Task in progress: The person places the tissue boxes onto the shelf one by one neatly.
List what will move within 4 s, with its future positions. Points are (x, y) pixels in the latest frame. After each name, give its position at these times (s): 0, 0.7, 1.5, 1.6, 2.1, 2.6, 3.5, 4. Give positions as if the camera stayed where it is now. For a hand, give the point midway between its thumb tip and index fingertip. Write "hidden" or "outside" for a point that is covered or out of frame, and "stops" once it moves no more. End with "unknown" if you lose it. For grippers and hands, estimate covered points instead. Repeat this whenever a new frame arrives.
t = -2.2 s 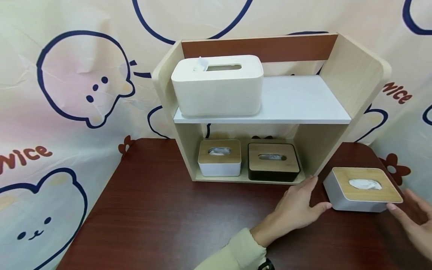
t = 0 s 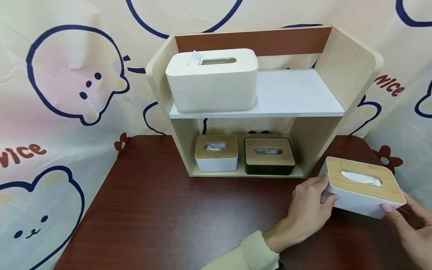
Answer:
white rectangular tissue box with bamboo lid: (360, 187) (323, 179) (272, 156) (268, 155) (272, 155) (280, 155) (302, 143) (313, 114)
left hand: (329, 184) (290, 182) (243, 162) (240, 160) (241, 159) (247, 162) (259, 151) (265, 121)
right hand: (387, 193) (349, 186) (292, 161) (288, 160) (292, 160) (303, 163) (334, 154) (347, 122)

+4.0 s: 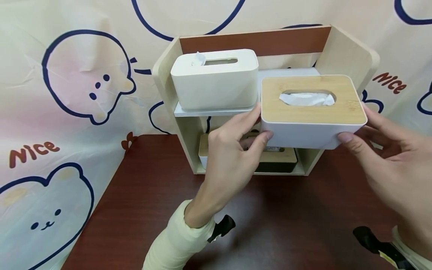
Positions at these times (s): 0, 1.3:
white rectangular tissue box with bamboo lid: (311, 111) (304, 77)
left hand: (263, 118) (271, 83)
right hand: (343, 118) (329, 74)

